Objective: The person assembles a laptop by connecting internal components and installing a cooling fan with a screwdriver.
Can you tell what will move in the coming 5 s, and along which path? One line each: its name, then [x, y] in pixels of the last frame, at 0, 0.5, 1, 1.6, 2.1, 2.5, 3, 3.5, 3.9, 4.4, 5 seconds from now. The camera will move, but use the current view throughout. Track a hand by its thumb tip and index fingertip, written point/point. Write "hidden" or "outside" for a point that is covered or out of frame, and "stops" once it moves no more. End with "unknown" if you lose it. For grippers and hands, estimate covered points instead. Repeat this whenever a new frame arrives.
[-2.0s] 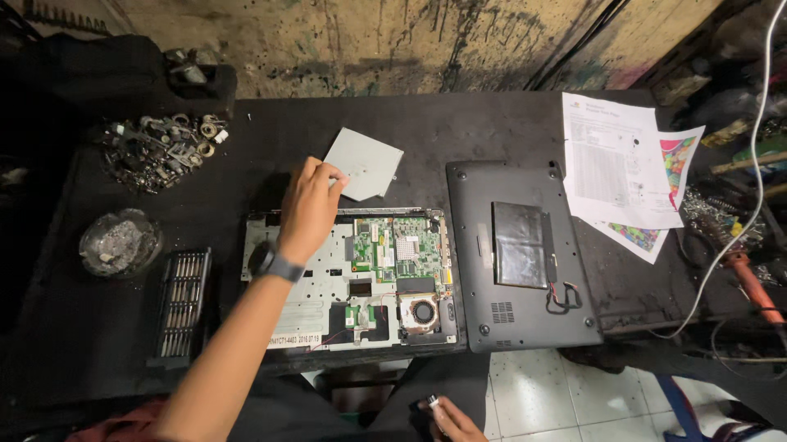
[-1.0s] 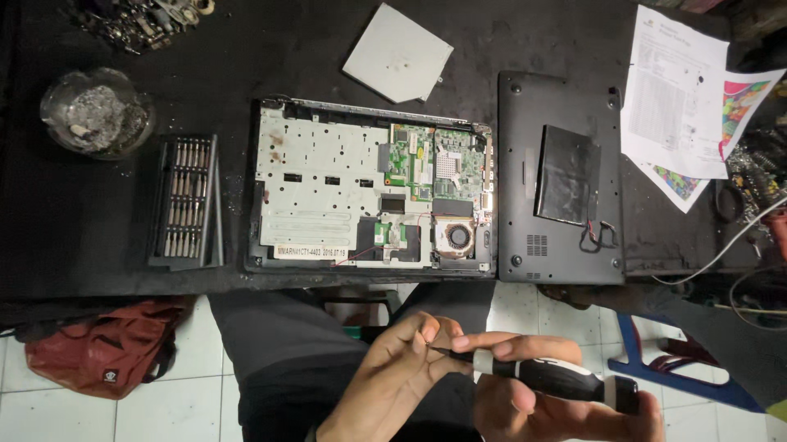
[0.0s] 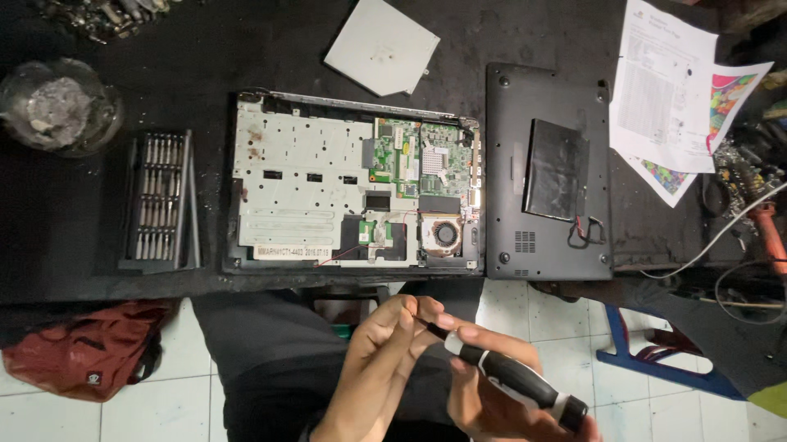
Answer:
black and white screwdriver: [507, 372] [582, 302] [519, 256] [509, 252] [495, 247] [481, 250] [483, 249] [489, 248] [491, 254] [494, 255] [486, 251]
left hand: [408, 312]/[432, 314] [407, 258]/[407, 248] [441, 234]/[443, 206] stops
right hand: [470, 364]/[469, 336] [547, 290]/[650, 317] [496, 258]/[550, 260] [486, 254]/[538, 252] [483, 259]/[513, 247] [478, 254]/[496, 246] [470, 258]/[498, 253] [471, 255]/[504, 252] [476, 258]/[512, 259] [477, 256]/[514, 261] [471, 253]/[507, 252]

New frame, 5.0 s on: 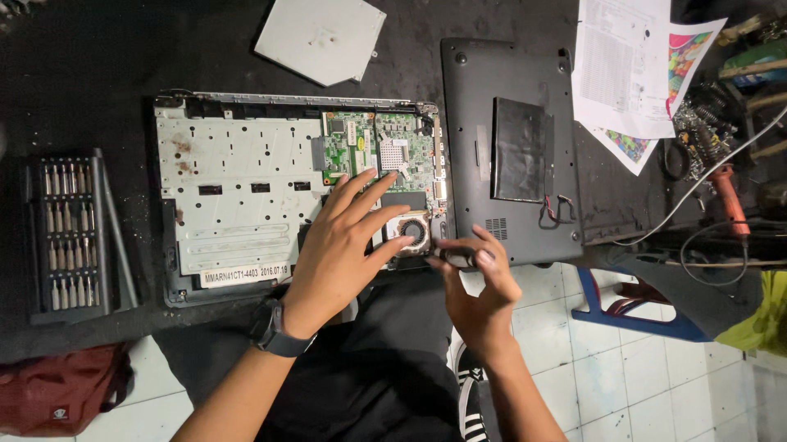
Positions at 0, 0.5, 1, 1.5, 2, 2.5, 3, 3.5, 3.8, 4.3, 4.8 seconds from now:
black and white screwdriver: [459, 257] [464, 257] [461, 256] [469, 242] outside outside [467, 59] [579, 369] [575, 422] outside [551, 434]
left hand: [410, 238]/[407, 209] [410, 238]/[406, 207] [409, 236]/[406, 208] [406, 237]/[405, 207] [406, 238]/[400, 216] [397, 235]/[390, 220] [389, 240]/[387, 229] [415, 356]/[428, 328] [427, 383]/[431, 370] [428, 412]/[418, 407] [425, 413]/[415, 409]
right hand: [444, 256]/[480, 261] [448, 261]/[484, 265] [447, 259]/[481, 264] [455, 255]/[495, 241] [349, 14]/outside [337, 6]/outside [419, 80]/[516, 29] [535, 363]/[669, 380] [535, 430]/[572, 396] outside/[502, 411] [490, 429]/[477, 404]

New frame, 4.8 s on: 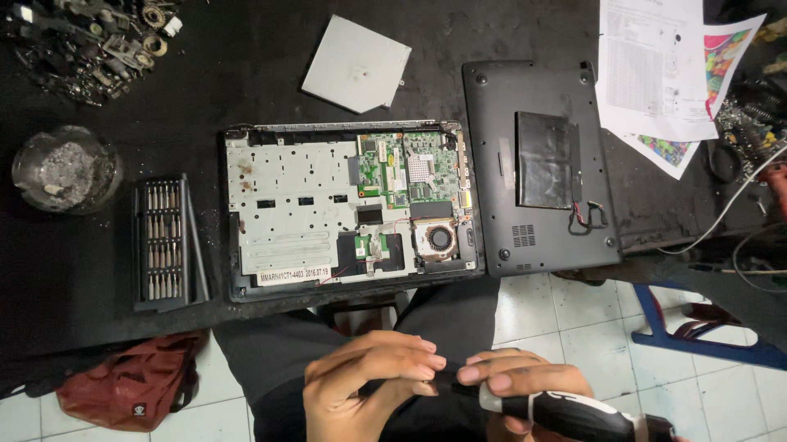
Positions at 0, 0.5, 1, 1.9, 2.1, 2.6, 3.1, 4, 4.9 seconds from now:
black and white screwdriver: [566, 413] [562, 423] [529, 339] [459, 254] [446, 258] [431, 258] stops
left hand: [439, 377]/[430, 373] [440, 376]/[432, 370] [433, 335]/[429, 309] [423, 237]/[416, 209] stops
right hand: [507, 407]/[495, 384] [498, 418]/[492, 389] [491, 342]/[591, 347] [444, 263]/[489, 242] [426, 268]/[463, 246] [422, 265]/[433, 244] [416, 267]/[435, 243] [415, 271]/[438, 256] [420, 267]/[433, 247]

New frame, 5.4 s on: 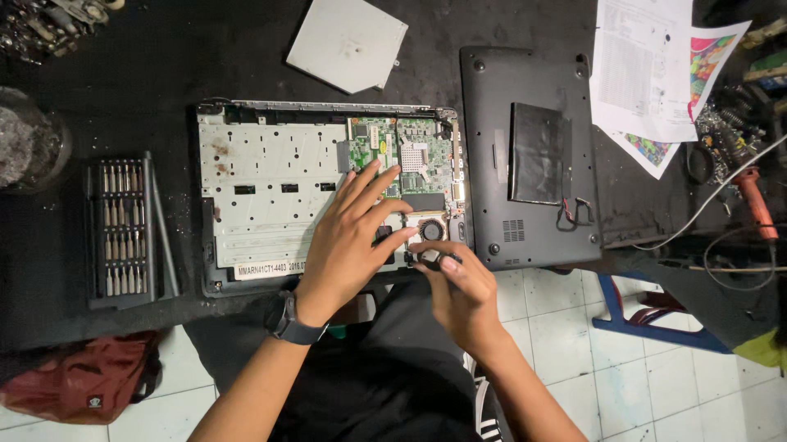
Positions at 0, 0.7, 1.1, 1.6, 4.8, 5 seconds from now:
black and white screwdriver: [432, 258] [442, 329] [439, 320] [435, 321] [560, 167] [570, 161]
left hand: [418, 233]/[409, 214] [397, 210]/[405, 200] [346, 229]/[355, 217] [271, 397]/[226, 375] [282, 371]/[230, 364] [280, 368]/[230, 363]
right hand: [420, 263]/[443, 257] [429, 339]/[458, 307] [437, 316]/[455, 294] [430, 316]/[448, 293] [528, 181]/[572, 187] [532, 168]/[582, 172]

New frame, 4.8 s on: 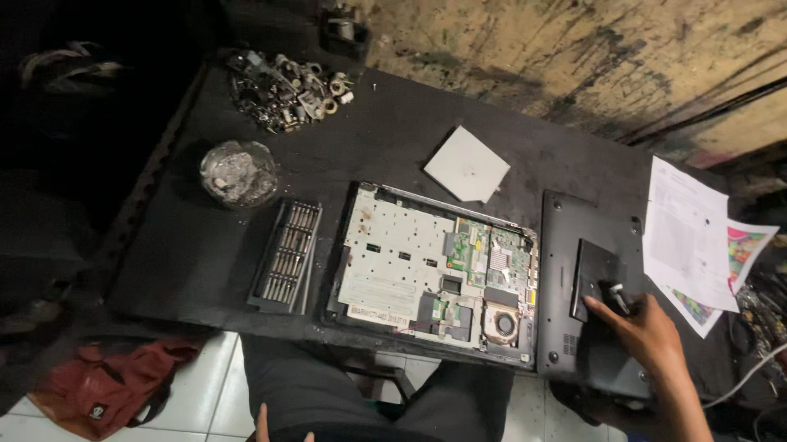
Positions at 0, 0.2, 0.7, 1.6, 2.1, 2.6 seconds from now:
black and white screwdriver: [617, 298] [628, 295] [626, 281] [424, 230] [411, 237] [409, 238]
flat black laptop battery with wires: [598, 282] [596, 284] [593, 280] [396, 269] [393, 276] [390, 276]
right hand: [589, 302]/[626, 318] [595, 292]/[636, 307] [602, 289]/[626, 294] [410, 248]/[407, 216] [398, 252]/[394, 228] [394, 260]/[394, 227]

